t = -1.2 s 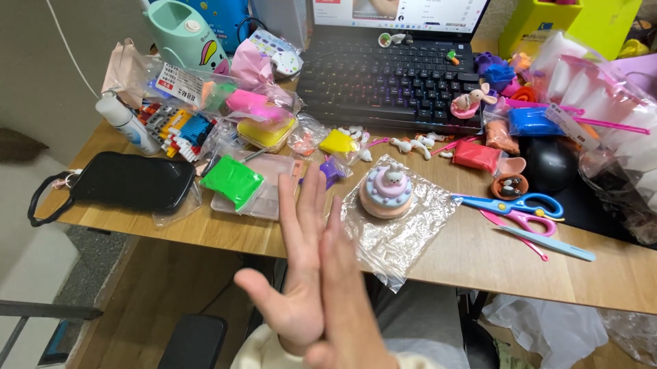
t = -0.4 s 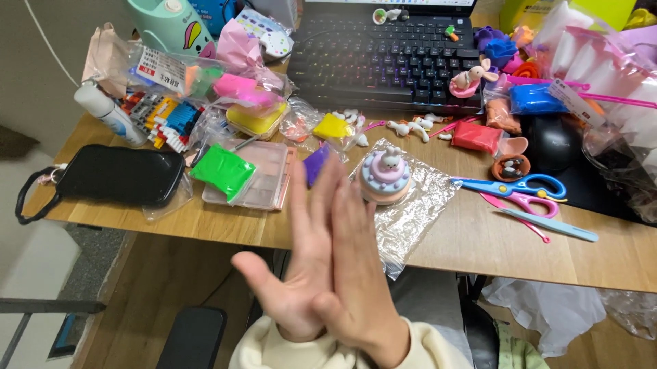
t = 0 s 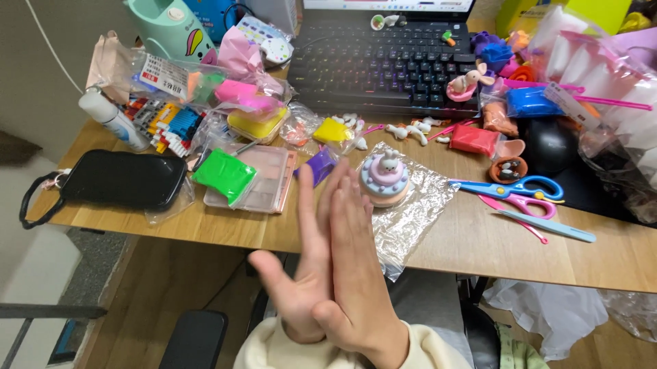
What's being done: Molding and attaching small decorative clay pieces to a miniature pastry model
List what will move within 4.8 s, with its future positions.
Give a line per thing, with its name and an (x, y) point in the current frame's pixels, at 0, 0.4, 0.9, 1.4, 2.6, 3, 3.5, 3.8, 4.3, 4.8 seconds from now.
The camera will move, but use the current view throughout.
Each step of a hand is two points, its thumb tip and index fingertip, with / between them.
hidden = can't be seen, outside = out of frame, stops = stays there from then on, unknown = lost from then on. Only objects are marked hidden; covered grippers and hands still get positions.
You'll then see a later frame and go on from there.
small lavender clay ball: hidden hidden hidden hidden hidden (423, 243) (443, 260) (433, 265) (333, 205) (334, 208)
left hand: (247, 257)/(303, 166) (225, 253)/(263, 165) (242, 255)/(290, 162) (238, 239)/(277, 153) (268, 237)/(334, 142) (388, 280)/(431, 207) (437, 276)/(448, 253) (431, 269)/(431, 258) (327, 201)/(344, 207) (324, 196)/(340, 222)
right hand: (300, 288)/(310, 225) (296, 296)/(331, 197) (295, 367)/(307, 246) (329, 299)/(343, 197) (365, 333)/(387, 205) (443, 265)/(468, 155) (523, 233)/(503, 154) (520, 234)/(489, 181) (512, 139)/(507, 122) (498, 19)/(491, 18)

